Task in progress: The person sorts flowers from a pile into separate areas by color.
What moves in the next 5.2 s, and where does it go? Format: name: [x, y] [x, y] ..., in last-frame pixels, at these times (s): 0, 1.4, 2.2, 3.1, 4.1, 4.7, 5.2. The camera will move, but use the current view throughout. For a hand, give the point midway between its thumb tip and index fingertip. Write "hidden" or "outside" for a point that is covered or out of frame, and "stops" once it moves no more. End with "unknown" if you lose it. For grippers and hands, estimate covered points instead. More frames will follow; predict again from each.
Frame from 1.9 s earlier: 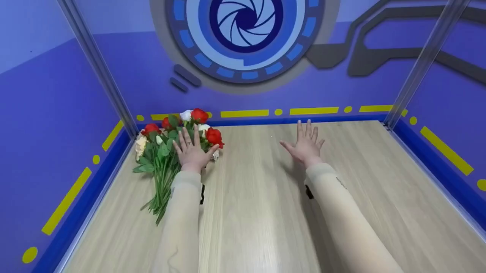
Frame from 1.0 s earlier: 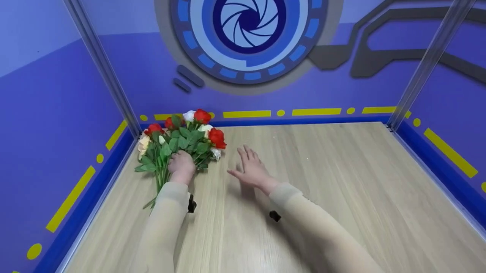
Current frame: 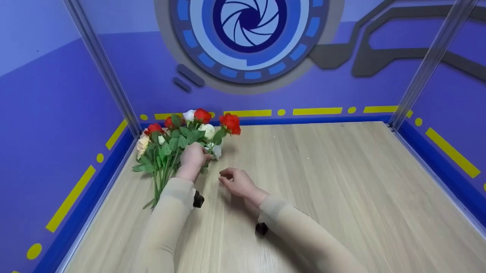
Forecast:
red rose with few leaves: [210, 146] [263, 139] [330, 138] [374, 152] stops
leafy red rose: [191, 136] [191, 136] [191, 136] [191, 138] [197, 133] [222, 136] [241, 142]
left hand: [214, 161] [200, 154] [184, 167] [186, 161] [202, 154] [227, 154] [249, 160]
right hand: [223, 178] [271, 166] [336, 161] [385, 173] [385, 168] [322, 157] [268, 175]

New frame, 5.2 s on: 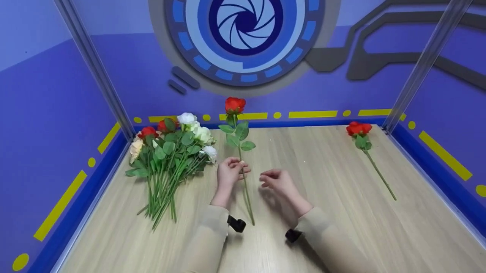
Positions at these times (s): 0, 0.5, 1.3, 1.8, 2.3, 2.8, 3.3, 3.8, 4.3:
leafy red rose: [239, 149] [241, 152] [284, 136] [332, 134] [369, 139] [378, 148] [379, 154] [380, 156] [381, 158]
white rose: [176, 146] [176, 146] [176, 146] [176, 146] [175, 145] [182, 147] [187, 145] [199, 137] [210, 141]
left hand: [246, 164] [249, 166] [199, 160] [171, 169] [171, 175] [177, 174] [182, 167] [198, 161] [213, 162]
right hand: [265, 179] [254, 189] [293, 167] [339, 163] [377, 167] [391, 173] [395, 182] [396, 180] [376, 167]

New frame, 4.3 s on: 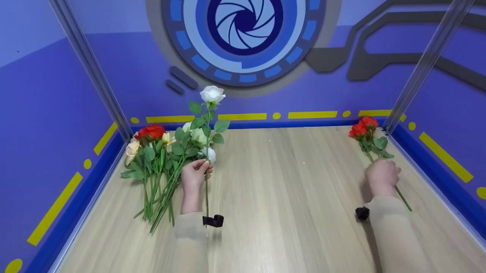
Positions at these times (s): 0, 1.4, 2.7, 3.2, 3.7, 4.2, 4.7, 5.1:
white rose: [208, 144] [248, 148] [327, 146] [340, 154] [341, 158] stops
short-stemmed pale green rose: [188, 152] [188, 152] [188, 152] [188, 152] [187, 153] [186, 154] [184, 149] [195, 143]
left hand: [211, 164] [257, 170] [181, 177] [179, 178] [179, 179] [180, 179] [186, 170] [203, 164]
right hand: [376, 169] [258, 193] [334, 174] [350, 183] [353, 185] [353, 184] [351, 177] [335, 165]

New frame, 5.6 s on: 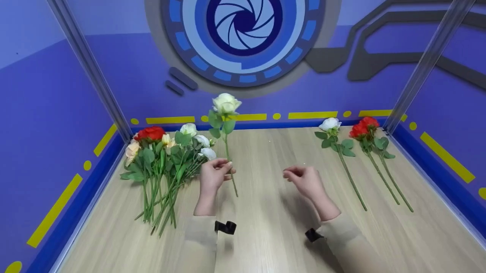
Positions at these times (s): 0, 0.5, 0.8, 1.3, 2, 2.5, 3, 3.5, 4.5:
short-stemmed pale green rose: [227, 144] [251, 150] [253, 151] [276, 148] [305, 153] [306, 156] stops
long-stemmed pale green rose: [178, 157] [178, 157] [178, 157] [178, 157] [178, 157] [181, 157] [183, 158] [185, 156] [224, 146]
left hand: [234, 165] [259, 173] [261, 174] [218, 166] [182, 176] [180, 179] [183, 180] [183, 174] [231, 161]
right hand: [287, 175] [261, 191] [263, 192] [283, 180] [312, 178] [314, 181] [315, 183] [315, 182] [286, 180]

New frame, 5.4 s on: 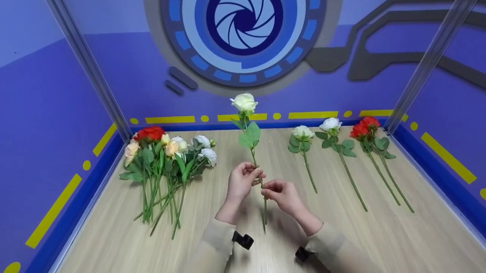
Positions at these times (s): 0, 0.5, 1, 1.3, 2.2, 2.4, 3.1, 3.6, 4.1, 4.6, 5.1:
long-stemmed pale green rose: [254, 156] [291, 150] [313, 154] [317, 156] stops
white tulip: [185, 178] [185, 178] [185, 178] [185, 178] [186, 171] [187, 171] [206, 160] [239, 159] [250, 162] [273, 160] [280, 165]
left hand: [261, 171] [225, 167] [192, 177] [186, 185] [192, 196] [194, 192] [212, 171] [246, 169] [257, 170] [207, 172] [185, 182]
right hand: [265, 191] [297, 174] [319, 172] [324, 174] [323, 175] [324, 174] [302, 172] [264, 191] [259, 198] [277, 187] [285, 185]

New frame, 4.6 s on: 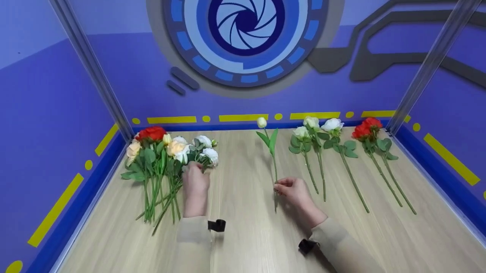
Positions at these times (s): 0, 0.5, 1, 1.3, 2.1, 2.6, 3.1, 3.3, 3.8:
leafless peach rose: [175, 168] [175, 168] [175, 168] [175, 168] [175, 168] [175, 168] [178, 169] [178, 165] [205, 140]
left hand: [208, 172] [186, 181] [184, 184] [184, 185] [173, 189] [177, 194] [183, 179] [184, 174] [216, 165]
right hand: [278, 188] [286, 186] stops

